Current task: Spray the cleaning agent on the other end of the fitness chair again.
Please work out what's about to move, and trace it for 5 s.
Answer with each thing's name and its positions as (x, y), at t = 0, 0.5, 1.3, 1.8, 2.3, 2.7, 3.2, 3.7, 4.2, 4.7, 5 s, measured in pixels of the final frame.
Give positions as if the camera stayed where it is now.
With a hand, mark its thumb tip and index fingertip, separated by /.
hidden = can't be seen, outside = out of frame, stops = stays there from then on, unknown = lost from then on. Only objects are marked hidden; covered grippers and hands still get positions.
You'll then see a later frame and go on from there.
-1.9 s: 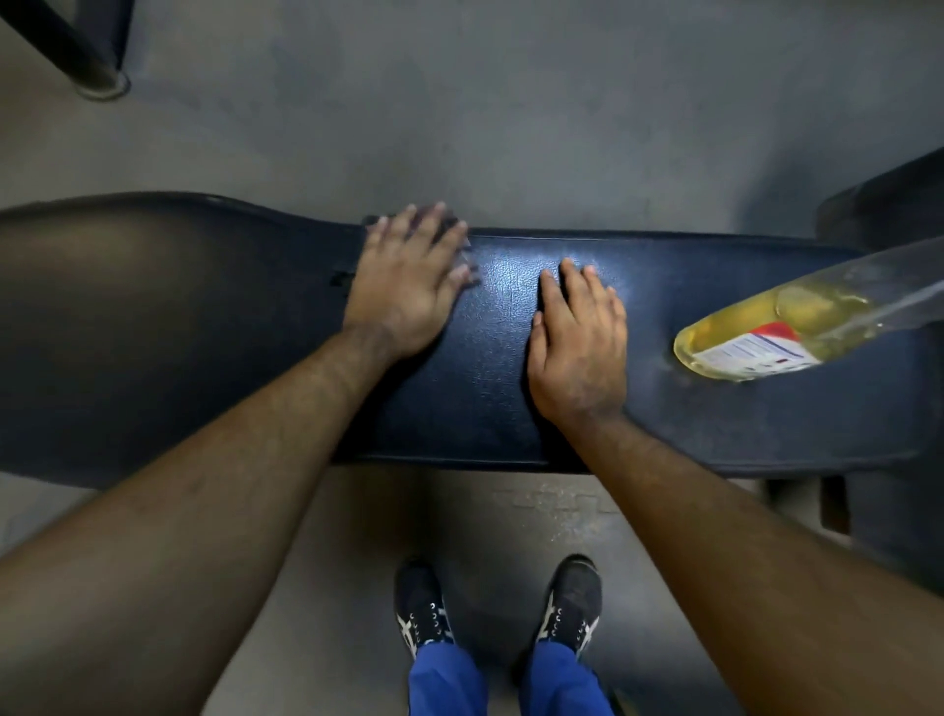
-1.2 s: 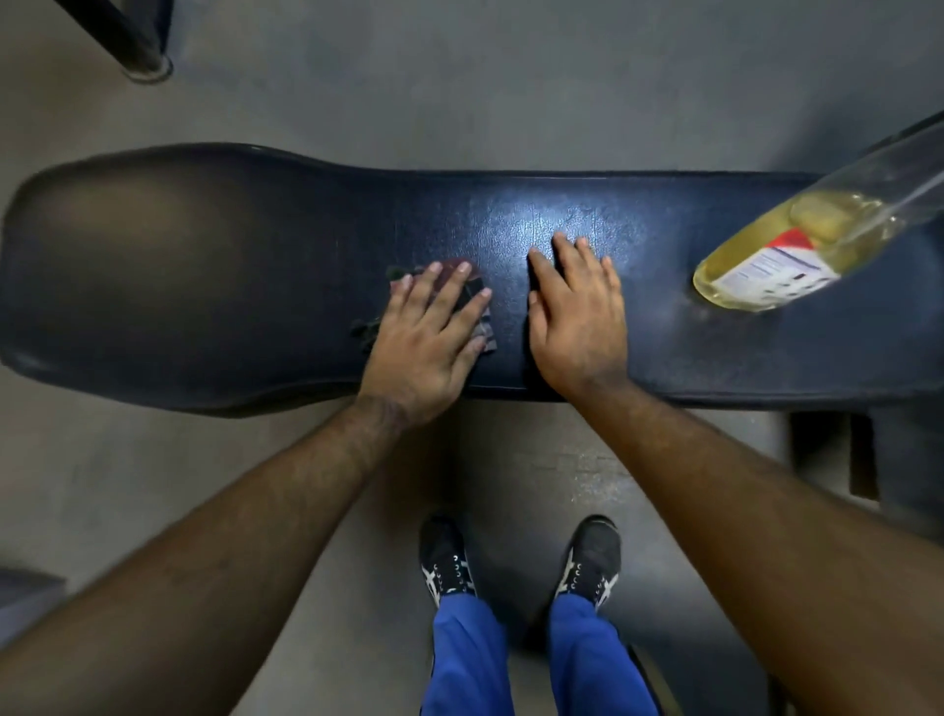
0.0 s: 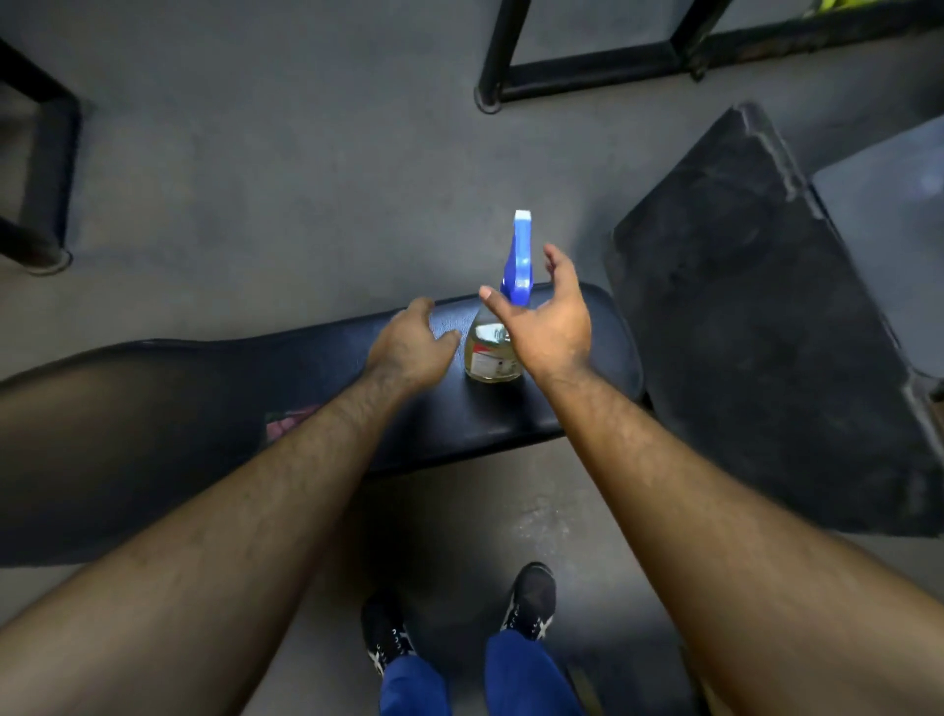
spray bottle with blue nozzle: (499, 334) (464, 368) (434, 459) (539, 429) (618, 433) (635, 478) (616, 512) (551, 502) (500, 549) (433, 486) (407, 471)
plaid rag: (292, 427) (292, 427) (292, 427) (292, 427) (292, 427) (292, 427) (292, 427) (292, 427) (292, 427) (277, 443) (301, 448)
left hand: (456, 328)/(428, 300) (380, 324)/(361, 302) (366, 387)/(347, 355) (487, 361)/(461, 328) (566, 385)/(543, 346) (566, 382)/(542, 345) (544, 390)/(532, 352) (480, 403)/(462, 367) (417, 421)/(402, 384) (341, 413)/(320, 374) (329, 421)/(315, 375)
right hand: (480, 290)/(543, 254) (417, 297)/(432, 292) (368, 374)/(390, 381) (491, 346)/(505, 353) (590, 344)/(602, 354) (621, 393)/(632, 403) (594, 431)/(608, 437) (522, 430)/(537, 437) (459, 475)/(473, 482) (379, 420)/(392, 423) (353, 405)/(368, 398)

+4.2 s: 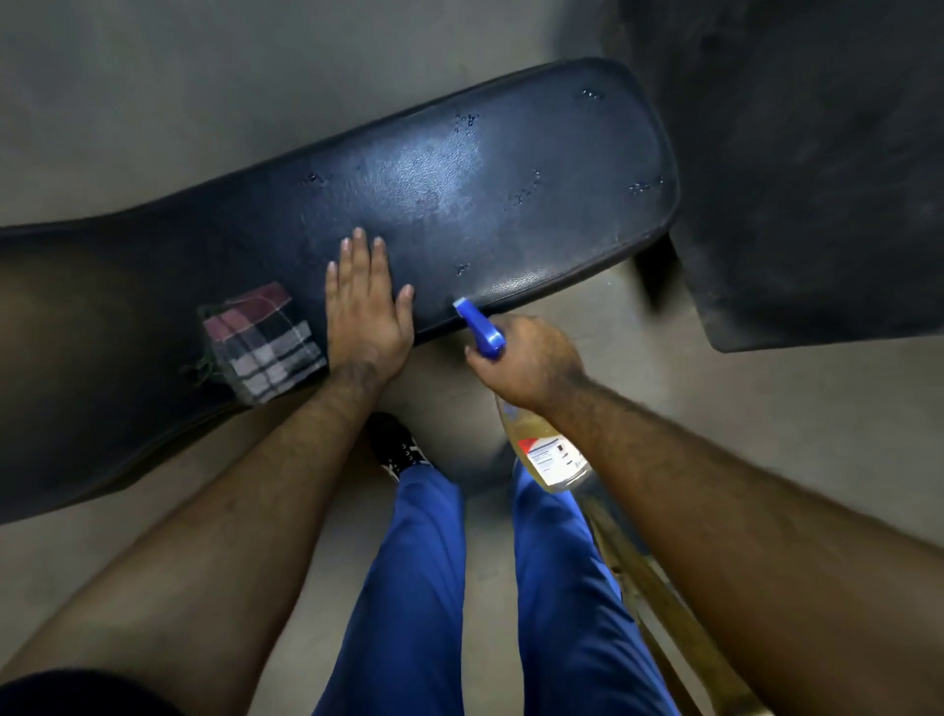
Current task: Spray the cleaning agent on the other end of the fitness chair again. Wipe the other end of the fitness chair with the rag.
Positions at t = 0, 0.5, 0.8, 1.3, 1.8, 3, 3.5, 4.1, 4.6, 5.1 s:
spray bottle with blue nozzle: (528, 419) (435, 363) (398, 352) outside (7, 264) (2, 255) stops
plaid rag: (261, 344) (227, 343) (261, 344) (215, 350) (215, 350) (251, 299) (302, 252) (273, 203) (305, 206) (381, 225)
left hand: (403, 287)/(372, 242) (300, 291)/(255, 243) (285, 303)/(247, 243) (100, 256)/(80, 254) (73, 281)/(42, 285) (209, 362)/(191, 331) (232, 299)/(218, 267) (266, 280)/(230, 252) (271, 282)/(249, 251) (295, 302)/(284, 267)
right hand: (471, 345)/(488, 351) (352, 291)/(372, 292) (312, 275)/(330, 262) outside outside (263, 347)/(237, 302) (318, 293)/(282, 256) (300, 237)/(268, 207) (309, 256)/(288, 212) (391, 265)/(361, 219)

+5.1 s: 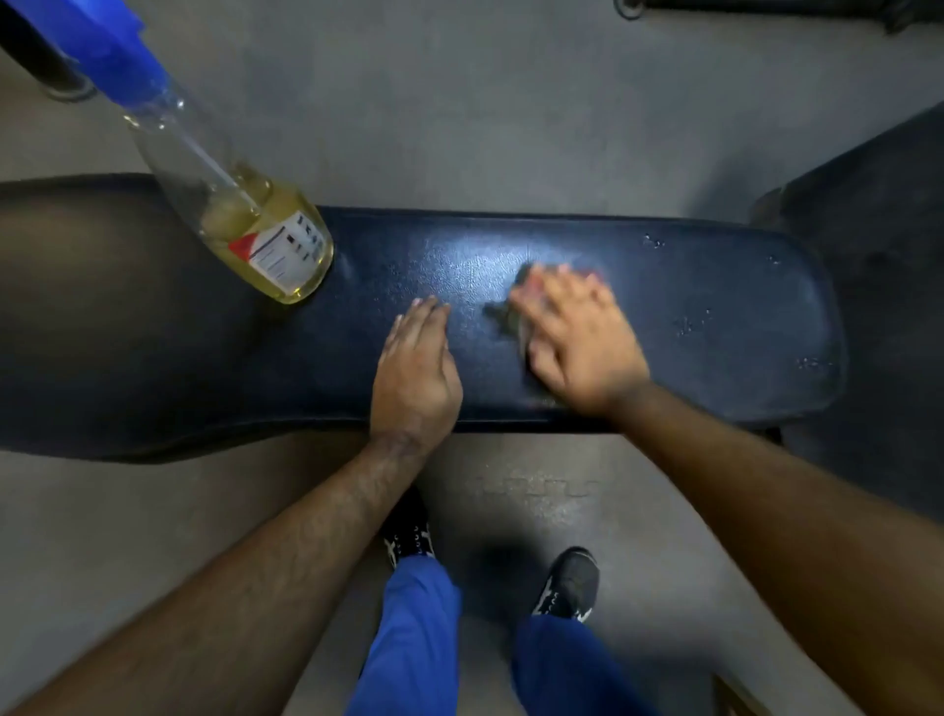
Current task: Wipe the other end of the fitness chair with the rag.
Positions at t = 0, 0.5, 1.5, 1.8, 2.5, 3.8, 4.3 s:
plaid rag: (552, 303) (561, 377) (584, 281) (579, 248) (661, 230) (751, 235) (748, 267)
left hand: (437, 342)/(439, 306) (488, 353)/(488, 314) (521, 323)/(508, 280) (525, 321)/(508, 278) (532, 318)/(510, 277) (673, 298)/(648, 252) (682, 300)/(647, 253)
right hand: (539, 343)/(524, 290) (531, 426)/(521, 368) (592, 320)/(555, 284) (585, 285)/(552, 251) (646, 266)/(642, 223) (735, 260)/(713, 225) (733, 309)/(705, 268)

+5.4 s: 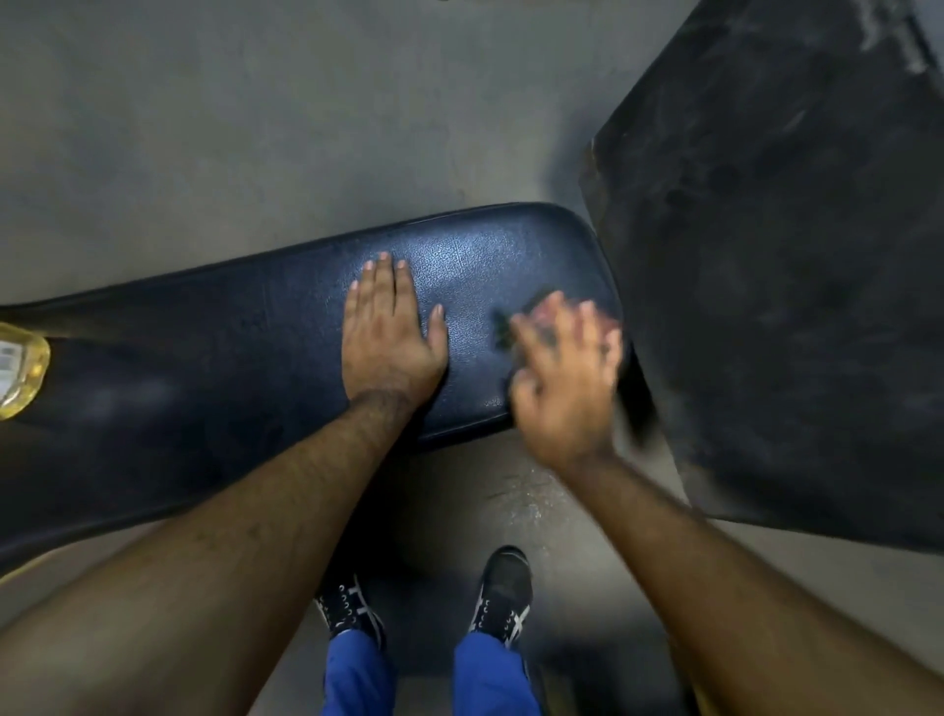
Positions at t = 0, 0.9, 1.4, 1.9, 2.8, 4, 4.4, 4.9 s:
plaid rag: (558, 328) (532, 229) (476, 205) (435, 341) (351, 272) (308, 369) (277, 333) (193, 274)
left hand: (434, 307)/(393, 265) (426, 306)/(393, 265) (404, 301)/(377, 265) (365, 318)/(353, 272) (244, 383)/(215, 339) (146, 437)/(133, 391) (123, 414)/(109, 367) (131, 413)/(108, 368)
right hand: (519, 379)/(517, 321) (508, 270)/(509, 223) (469, 229)/(461, 198) (422, 401)/(400, 350) (324, 317)/(338, 264) (282, 414)/(291, 357) (245, 374)/(265, 315) (189, 303)/(193, 265)

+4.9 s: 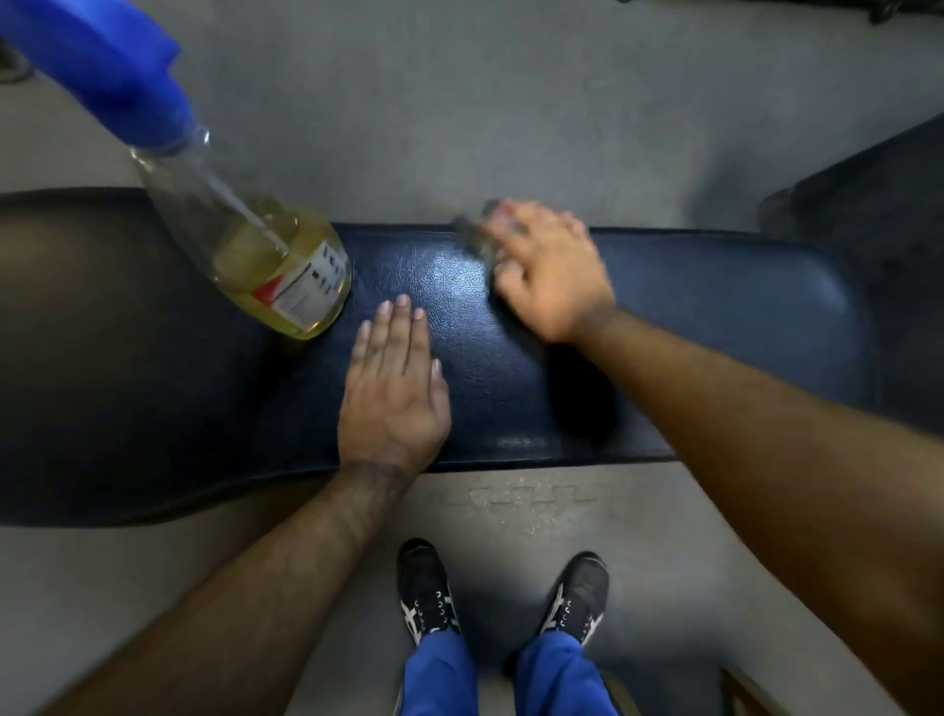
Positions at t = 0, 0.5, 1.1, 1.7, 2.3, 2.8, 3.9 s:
spray bottle with blue nozzle: (243, 236) (243, 236) (243, 236) (243, 236) (244, 226) (67, 241) (108, 399)
plaid rag: (504, 233) (489, 321) (430, 419) (450, 299) (423, 269) (377, 246) (424, 444)
left hand: (430, 361)/(409, 309) (428, 361)/(411, 311) (356, 432)/(337, 374) (355, 413)/(338, 358) (322, 297)/(187, 240) (179, 287)/(144, 276) (254, 425)/(221, 426)
right hand: (506, 263)/(491, 223) (481, 380)/(456, 320) (398, 468)/(394, 401) (410, 342)/(427, 284) (395, 309)/(395, 251) (349, 300)/(350, 246) (431, 457)/(419, 412)

